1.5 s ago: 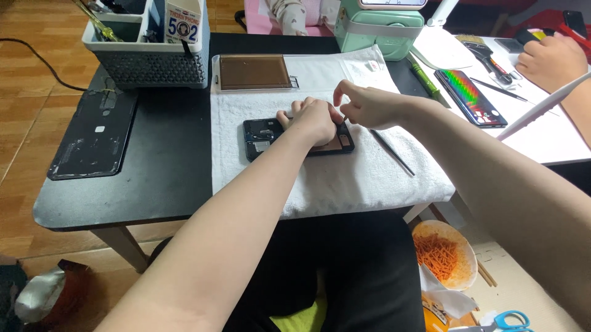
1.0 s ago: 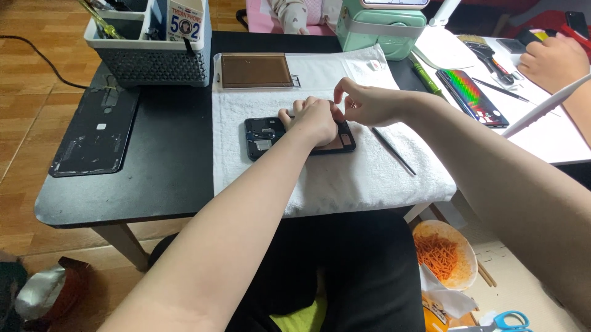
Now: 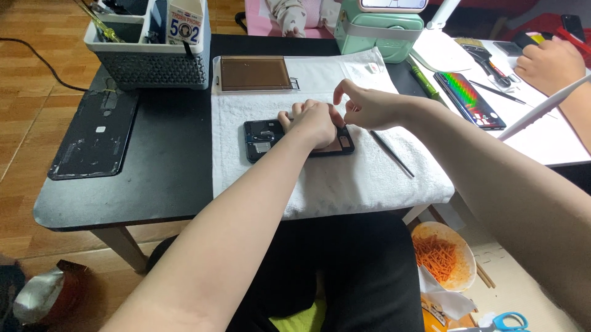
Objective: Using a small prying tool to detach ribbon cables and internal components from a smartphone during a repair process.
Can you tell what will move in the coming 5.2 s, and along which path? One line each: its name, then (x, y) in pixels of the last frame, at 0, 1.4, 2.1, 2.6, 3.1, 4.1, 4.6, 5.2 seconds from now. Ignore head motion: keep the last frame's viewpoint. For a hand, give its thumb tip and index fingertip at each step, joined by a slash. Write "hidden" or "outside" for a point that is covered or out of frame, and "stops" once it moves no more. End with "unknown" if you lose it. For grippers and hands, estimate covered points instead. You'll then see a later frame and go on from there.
small thin metal tool: (341, 108) (343, 114) (339, 116) (340, 115) (341, 115) (343, 118) (341, 116) (364, 126)
left hand: (326, 133)/(339, 119) (328, 132)/(332, 118) (330, 121)/(334, 113) (329, 126)/(333, 115) (330, 125)/(333, 111) (330, 124)/(330, 115) (323, 135)/(314, 117) (336, 129)/(322, 113)
right hand: (350, 120)/(339, 107) (345, 109)/(343, 103) (339, 119)/(340, 105) (340, 118)/(338, 102) (344, 121)/(339, 108) (341, 110)/(341, 101) (349, 118)/(339, 113) (373, 126)/(361, 121)

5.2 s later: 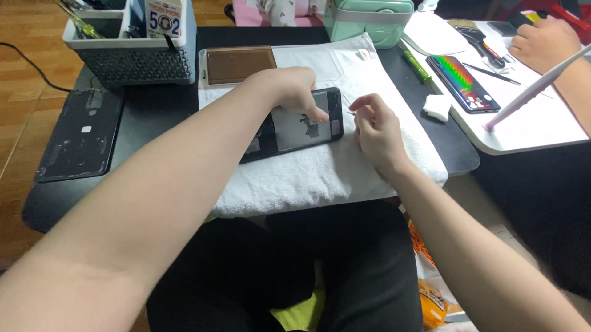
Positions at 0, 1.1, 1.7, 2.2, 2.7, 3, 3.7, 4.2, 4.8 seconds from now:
opened black smartphone: (287, 124) (270, 110) (262, 83) (260, 126) (289, 132) stops
small thin metal tool: (353, 113) hidden hidden hidden hidden (325, 106) (341, 103) (352, 104) (343, 108)
left hand: (324, 118)/(310, 102) (294, 105)/(298, 114) (279, 76)/(294, 85) (298, 108)/(294, 103) (321, 124)/(323, 107) (315, 108)/(318, 107) (263, 65)/(276, 74) (266, 69)/(270, 72) (323, 149)/(313, 99)
right hand: (362, 113)/(349, 108) (351, 116)/(337, 117) (320, 131)/(321, 129) (331, 116)/(330, 116) (335, 110)/(332, 115) (326, 106)/(325, 110) (342, 119)/(333, 100) (348, 104)/(346, 104) (335, 96)/(339, 110)

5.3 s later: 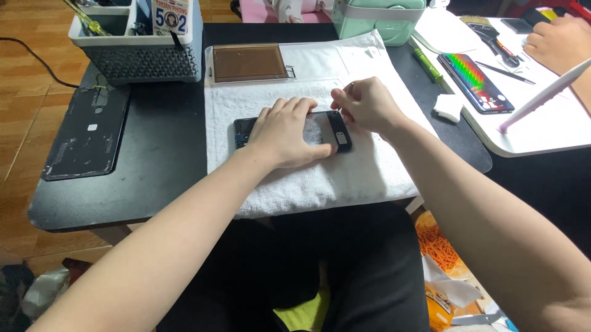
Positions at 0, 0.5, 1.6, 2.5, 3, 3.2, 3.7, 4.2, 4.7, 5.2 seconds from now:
left hand: (334, 148)/(316, 107) (322, 110)/(317, 111) (319, 107)/(318, 114) (317, 109)/(318, 114) (320, 108)/(319, 114) (318, 110)/(318, 114) (321, 111)/(320, 110) (325, 114)/(330, 107) stops
right hand: (332, 91)/(336, 109) (332, 92)/(343, 106) (329, 98)/(343, 106) (337, 101)/(332, 90) (337, 102)/(330, 92) (342, 106)/(334, 95) (338, 102)/(332, 92) (344, 106)/(332, 110) (339, 109)/(334, 113) (333, 104)/(339, 120)

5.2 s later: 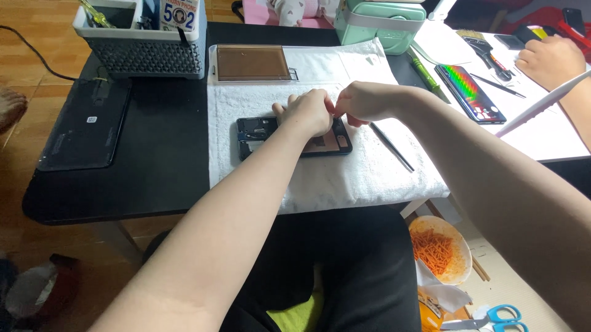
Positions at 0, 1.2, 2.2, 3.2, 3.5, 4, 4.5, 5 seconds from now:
right hand: (335, 107)/(340, 123) (333, 108)/(334, 109) (330, 113)/(335, 100) (336, 102)/(335, 90) stops

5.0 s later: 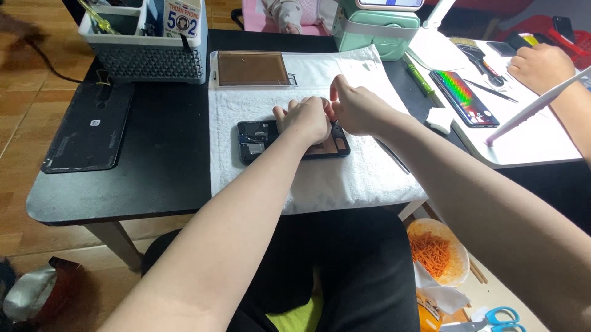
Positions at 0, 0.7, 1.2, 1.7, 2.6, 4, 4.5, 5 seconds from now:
small thin metal tool: (333, 110) (332, 109) (343, 119) (357, 123) (359, 119) (334, 109) stops
left hand: (324, 117)/(327, 114) (323, 117)/(331, 117) (335, 119)/(336, 121) (330, 118)/(331, 122) (276, 73)/(278, 68) (323, 122)/(327, 115) stops
right hand: (331, 107)/(334, 97) (335, 111)/(333, 96) (348, 122)/(350, 110) (350, 124)/(351, 115) (351, 125)/(350, 121) (330, 99)/(339, 109) stops

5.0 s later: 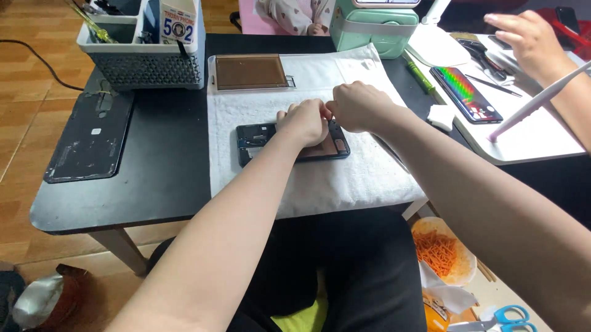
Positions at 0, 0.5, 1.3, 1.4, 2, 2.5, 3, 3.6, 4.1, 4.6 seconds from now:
right hand: (332, 103)/(343, 111) (325, 99)/(333, 103) (329, 103)/(326, 94) (330, 109)/(327, 97) (334, 103)/(329, 93) (332, 105)/(327, 95) (327, 106)/(325, 93) (332, 109)/(327, 92) stops

